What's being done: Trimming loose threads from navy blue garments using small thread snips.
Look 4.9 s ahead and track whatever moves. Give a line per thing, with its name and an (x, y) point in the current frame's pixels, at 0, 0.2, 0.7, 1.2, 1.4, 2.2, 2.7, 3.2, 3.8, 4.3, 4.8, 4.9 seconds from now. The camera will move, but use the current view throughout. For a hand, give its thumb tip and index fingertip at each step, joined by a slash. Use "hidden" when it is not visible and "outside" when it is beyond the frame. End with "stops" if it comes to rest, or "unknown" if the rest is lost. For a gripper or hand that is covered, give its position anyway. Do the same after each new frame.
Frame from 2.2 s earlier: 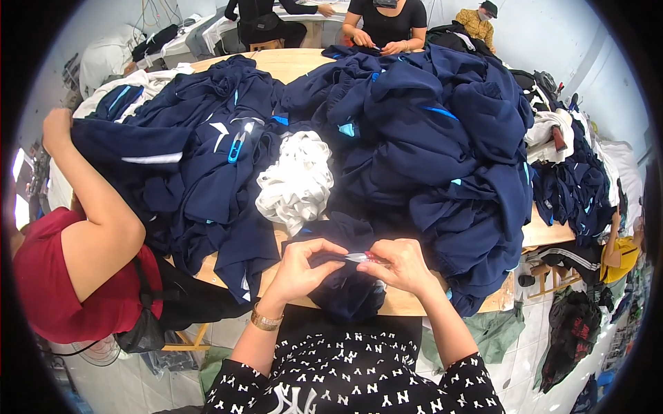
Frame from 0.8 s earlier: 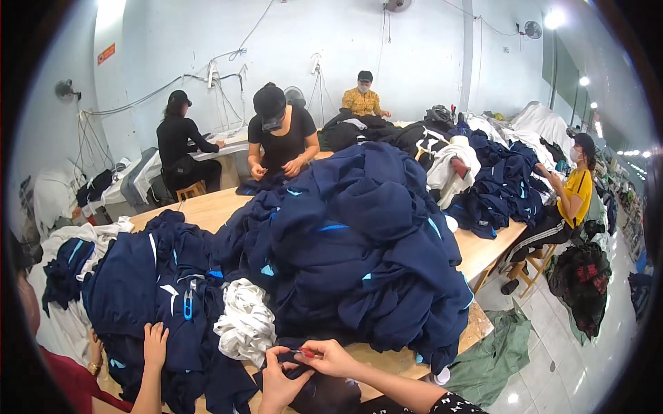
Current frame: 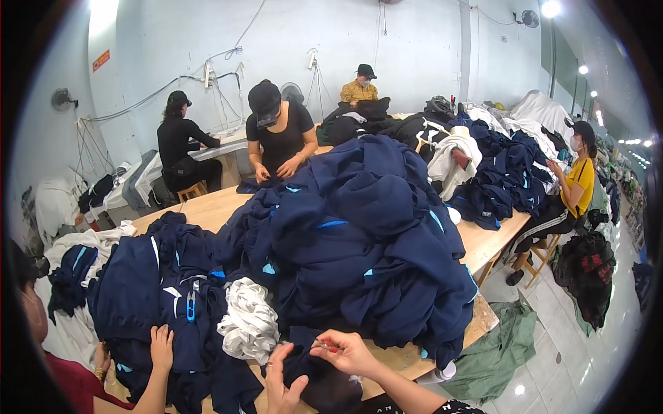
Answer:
red thread snips: (325, 346) (323, 353) (321, 356) (326, 326) (313, 349) (324, 339) (321, 357) (322, 361) (306, 331) (306, 317) (337, 329) (343, 328)
navy blue garment: (323, 379) (325, 383) (320, 386) (309, 377) (310, 381) (309, 378) (311, 380) (312, 382) (304, 375) (307, 373) stops
left hand: (302, 375)/(294, 353) (308, 364)/(307, 361) (319, 372)/(310, 370) (313, 373)/(307, 371) (310, 374)/(306, 371) (303, 370)/(298, 357) (306, 374)/(303, 363) (310, 377)/(308, 365) (257, 358)/(277, 345) (296, 370)/(287, 363) stops
right hand: (312, 355)/(314, 347) (309, 360)/(311, 354) (305, 365)/(310, 365) (314, 336)/(318, 345) (302, 362)/(297, 352) (326, 340)/(319, 347) (322, 363)/(334, 354) (324, 370)/(335, 355) (294, 353)/(308, 343) (291, 336)/(305, 331) (318, 343)/(329, 335) (319, 341)/(329, 332)

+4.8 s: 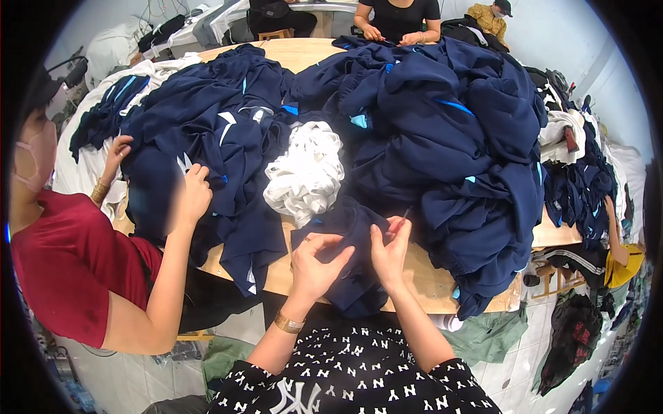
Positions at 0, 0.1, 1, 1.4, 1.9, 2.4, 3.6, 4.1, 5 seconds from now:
red thread snips: (402, 221) (412, 224) (402, 219) (385, 207) (406, 210) (401, 207) (371, 246) (396, 220) (371, 238)
left hand: (348, 251)/(339, 240) (343, 249)/(337, 237) (340, 247)/(340, 236) (333, 252)/(338, 240) (343, 251)/(336, 234) (347, 251)/(340, 239) (355, 263)/(349, 251) (365, 257)/(354, 236) (364, 257)/(351, 223)
right hand: (375, 227)/(390, 224) (380, 225)/(395, 221) (371, 226)/(383, 224) (355, 229)/(374, 224) (363, 231)/(385, 228) (369, 227)/(383, 227) (367, 258)/(386, 247) (369, 237)/(386, 233) (356, 258)/(369, 243)

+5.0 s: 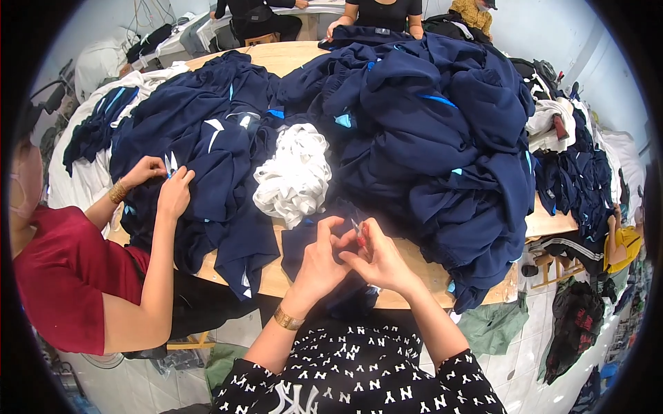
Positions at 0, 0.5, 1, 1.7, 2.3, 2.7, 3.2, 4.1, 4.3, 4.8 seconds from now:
red thread snips: (360, 235) (395, 210) (377, 243) (366, 248) (395, 209) (375, 222) (385, 220) (372, 225) (348, 239) (406, 203)
left hand: (355, 255)/(340, 221) (357, 250)/(343, 242) (353, 252)/(342, 245) (357, 255)/(339, 236) (354, 266)/(335, 244) (342, 248)/(337, 247) (344, 249)/(336, 229) (340, 249)/(339, 245) (344, 246)/(340, 235) (340, 248)/(337, 238)
right hand: (347, 256)/(359, 241) (364, 229)/(386, 222) (372, 253)/(389, 246) (365, 259)/(381, 247) (367, 232)/(376, 218) (350, 237)/(372, 229) (349, 241)/(372, 234) (350, 238)/(365, 230) (349, 238)/(355, 230) (374, 225)/(390, 223)

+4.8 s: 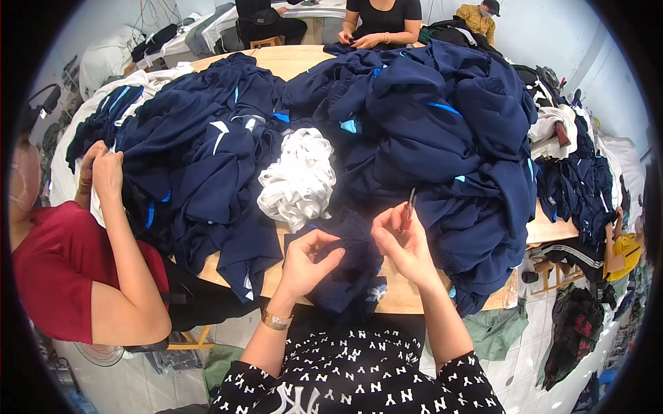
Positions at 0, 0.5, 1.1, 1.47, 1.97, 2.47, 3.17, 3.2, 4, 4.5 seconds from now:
red thread snips: (408, 210) (369, 246) (365, 248) (362, 251) (360, 251) (371, 243) (374, 264) (374, 265) (377, 289) (360, 292)
navy blue garment: (345, 269) (346, 271) (345, 274) (345, 275) (345, 277) (345, 272) (338, 257) (338, 258) (338, 250) (334, 249)
left hand: (342, 254)/(339, 243) (340, 256)/(338, 246) (343, 259)/(342, 249) (346, 258)/(345, 248) (349, 259)/(349, 248) (350, 258)/(343, 236) (320, 260)/(320, 252) (320, 260)/(319, 251) (307, 244)/(325, 233) (293, 238)/(316, 229)
right hand: (377, 231)/(392, 229) (368, 255)/(386, 249) (363, 259)/(380, 249) (361, 261)/(378, 250) (358, 262)/(375, 252) (346, 242)/(357, 233) (340, 285)/(345, 264) (342, 288)/(347, 268) (355, 282)/(363, 283) (350, 286)/(352, 276)

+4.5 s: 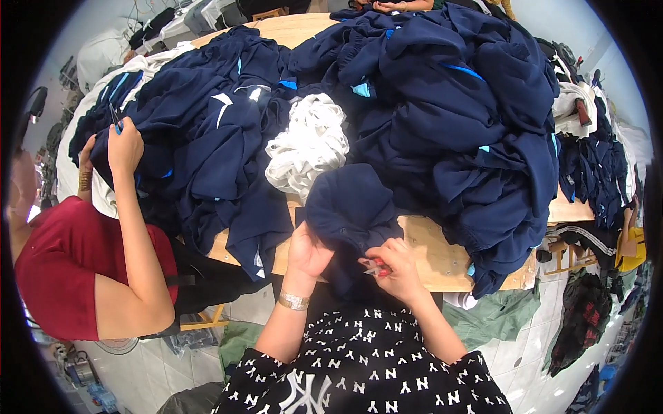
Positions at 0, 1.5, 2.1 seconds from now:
red thread snips: (377, 269) (416, 225) (396, 214)
left hand: (307, 211)/(331, 201) (324, 224)/(335, 228) (318, 256)/(332, 298)
right hand: (367, 262)/(370, 252) (388, 221)/(386, 212) (378, 214)/(376, 218)

